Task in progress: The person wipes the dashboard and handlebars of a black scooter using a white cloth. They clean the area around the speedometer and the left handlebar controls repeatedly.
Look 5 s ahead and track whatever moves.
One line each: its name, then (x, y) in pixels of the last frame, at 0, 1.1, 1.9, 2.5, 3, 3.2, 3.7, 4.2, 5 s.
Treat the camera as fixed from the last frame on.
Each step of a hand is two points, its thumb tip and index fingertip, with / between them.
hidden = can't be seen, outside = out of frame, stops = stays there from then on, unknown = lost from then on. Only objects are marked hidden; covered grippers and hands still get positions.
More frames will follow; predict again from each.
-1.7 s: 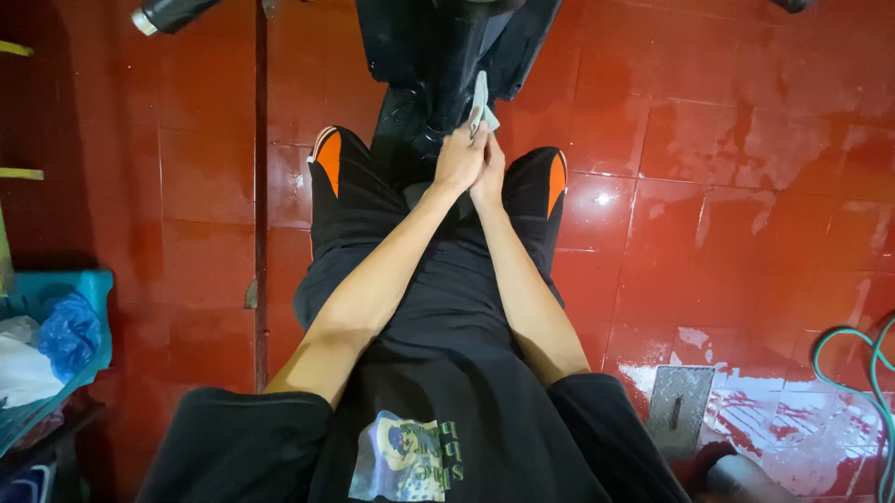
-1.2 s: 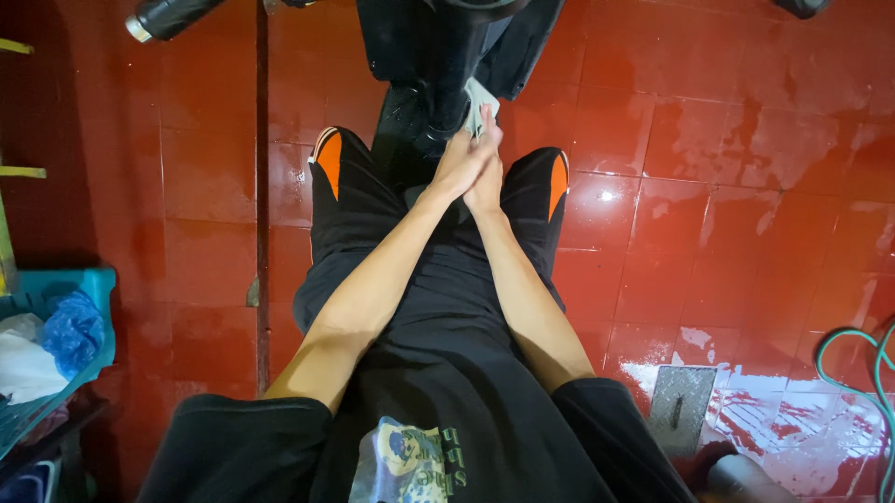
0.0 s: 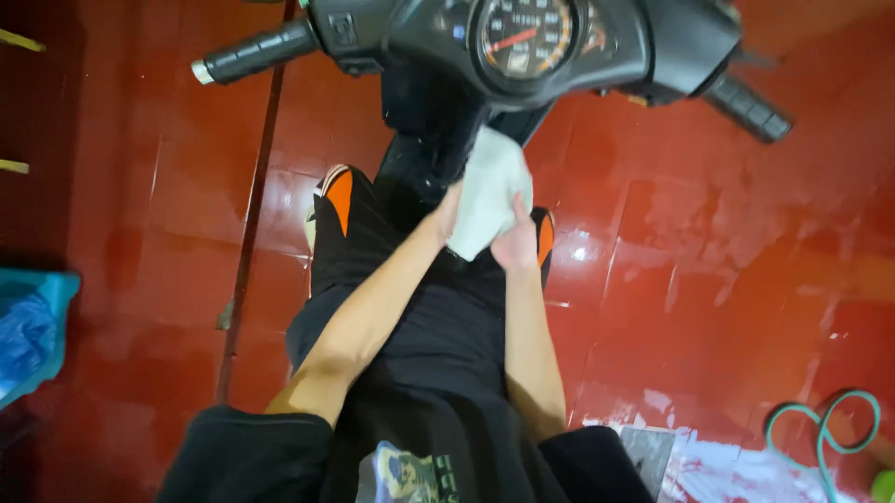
white cloth: (491, 190) (422, 106) (436, 167) (451, 7) (392, 56) (359, 160) (424, 39) (369, 72) (363, 64)
black scooter handlebar with speedometer: (520, 36) (520, 36) (520, 36) (522, 33) (513, 39) (512, 43) (504, 21) (510, 42) (510, 44)
left hand: (464, 136)/(495, 143) (411, 98)/(421, 88) (418, 163)/(432, 153) outside outside stops
right hand: (520, 185)/(502, 181) outside (473, 179)/(457, 162) (425, 22)/outside (386, 98)/(388, 28) (358, 144)/(373, 134) outside (372, 48)/(382, 42) (379, 16)/(388, 24)

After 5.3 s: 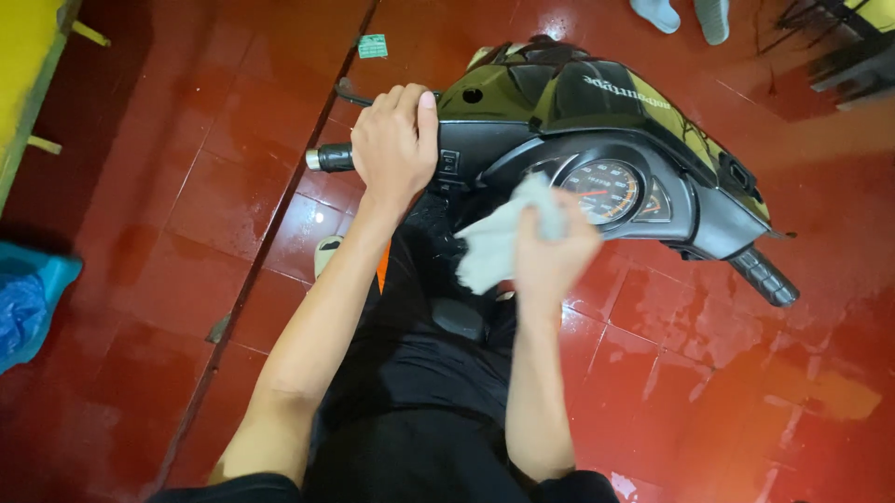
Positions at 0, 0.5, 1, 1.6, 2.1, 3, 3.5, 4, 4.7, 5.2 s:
white cloth: (503, 235) (442, 228) (591, 176) (513, 266) (526, 290) (498, 209) (606, 272) (636, 270) (591, 288) (642, 226)
left hand: (427, 98)/(422, 103) (433, 108)/(429, 112) (436, 102)/(432, 120) (472, 104)/(473, 86) (544, 133)/(545, 78) (504, 142)/(525, 100) (515, 130)/(521, 93) (593, 171)/(604, 124) (594, 167)/(605, 122) (586, 169)/(595, 120)
right hand: (534, 214)/(543, 196) (455, 220)/(471, 176) (577, 169)/(595, 155) (470, 246)/(453, 221) (538, 275)/(535, 266) (473, 219)/(475, 186) (642, 257)/(653, 253) (662, 269)/(681, 240) (620, 273)/(627, 246) (628, 238)/(645, 207)

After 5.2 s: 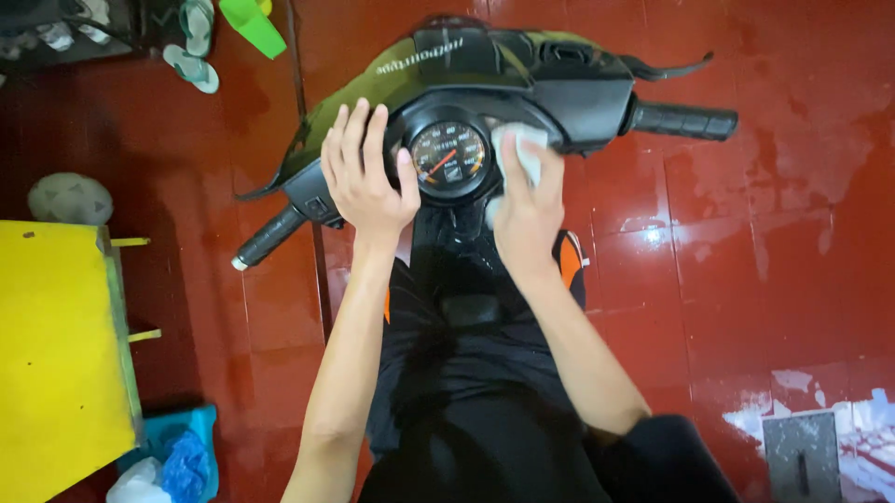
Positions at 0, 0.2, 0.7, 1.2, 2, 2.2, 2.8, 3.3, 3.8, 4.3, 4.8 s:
white cloth: (517, 156) (493, 264) (496, 262) (403, 186) (391, 196) (413, 291) (416, 259) (403, 244) (412, 236) (480, 279) (568, 170)
black scooter handlebar with speedometer: (447, 148) (449, 146) (461, 135) (461, 135) (442, 135) (444, 155) (444, 155) (444, 155) (444, 155) (444, 155) (451, 161)
left hand: (406, 150)/(384, 106) (406, 156)/(378, 109) (468, 288)/(449, 242) (281, 227)/(263, 205) (269, 185)/(256, 159) (300, 223)/(265, 200) (400, 255)/(406, 258) (383, 229)/(387, 227) (390, 250)/(408, 225) (413, 272)/(415, 246) (327, 128)/(337, 102)
right hand: (515, 175)/(504, 140) (514, 227)/(499, 203) (514, 243)/(506, 225) (373, 177)/(352, 157) (368, 217)/(345, 194) (417, 262)/(395, 250) (311, 383)/(303, 358) (305, 495)/(303, 460) (497, 281)/(475, 261) (496, 296)/(491, 272) (541, 236)/(562, 181)

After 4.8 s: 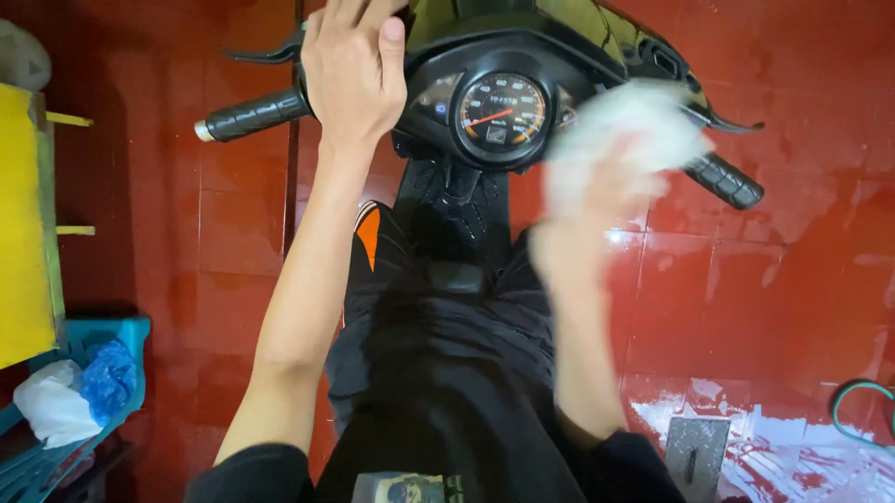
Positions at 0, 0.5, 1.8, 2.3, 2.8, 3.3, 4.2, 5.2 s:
white cloth: (622, 142) (478, 231) (472, 138) (455, 190) (592, 101) (424, 269) (507, 220) (454, 262)
left hand: (401, 17)/outside (399, 10)/outside (386, 16)/outside (378, 12)/(383, 1) (376, 1)/outside (378, 20)/(382, 6) (483, 212)/(500, 184) (464, 252)/(456, 231)
right hand: (572, 206)/(615, 152) (492, 228)/(505, 195) (459, 200)/(436, 137) (481, 176)/(461, 158) (546, 159)/(582, 111) (432, 257)/(428, 247) (505, 214)/(515, 195) (461, 245)/(456, 228)

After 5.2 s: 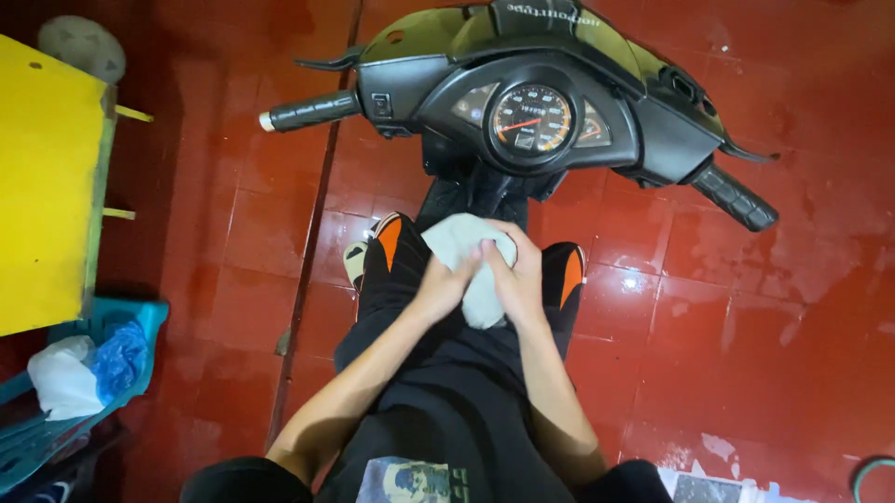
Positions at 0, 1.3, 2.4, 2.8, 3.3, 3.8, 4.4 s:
white cloth: (473, 261) (530, 272) (517, 178) (616, 202) (511, 102) (515, 184) (378, 266)
black scooter handlebar with speedometer: (529, 115) (529, 115) (529, 112) (523, 108) (523, 107) (521, 118) (512, 123)
left hand: (482, 255)/(476, 234) (508, 190)/(517, 152) (478, 54)/(456, 11) (464, 50)/(454, 6) (404, 43)/(452, 26) (347, 80)/(348, 51) (342, 93)/(346, 63)
right hand: (483, 244)/(480, 227) (531, 259)/(532, 258) (496, 209)/(508, 177) (598, 205)/(639, 189) (473, 137)/(490, 73) (527, 194)/(554, 166) (378, 248)/(360, 231)

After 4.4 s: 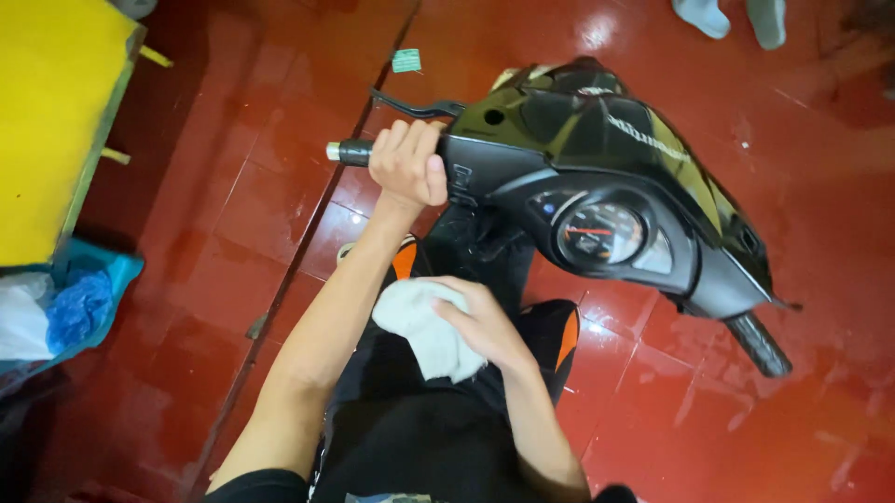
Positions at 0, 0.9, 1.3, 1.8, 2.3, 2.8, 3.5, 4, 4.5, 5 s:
white cloth: (427, 326) (443, 268) (568, 267) (517, 217) (465, 241) (541, 241) (467, 211) (476, 294) (466, 273) (475, 269)
left hand: (442, 156)/(448, 121) (455, 153)/(440, 119) (471, 181)/(439, 139) (473, 171)/(443, 131) (479, 179)/(442, 135) (472, 166)/(443, 133) (465, 163)/(436, 134) (475, 191)/(438, 135) (470, 180)/(436, 131) (478, 189)/(440, 119)
right hand: (431, 307)/(415, 284) (457, 267)/(447, 242) (579, 295)/(605, 259) (481, 257)/(472, 212) (490, 225)/(478, 208) (551, 258)/(573, 222) (453, 237)/(465, 198) (490, 285)/(493, 255) (472, 267)/(482, 222) (473, 250)/(480, 225)

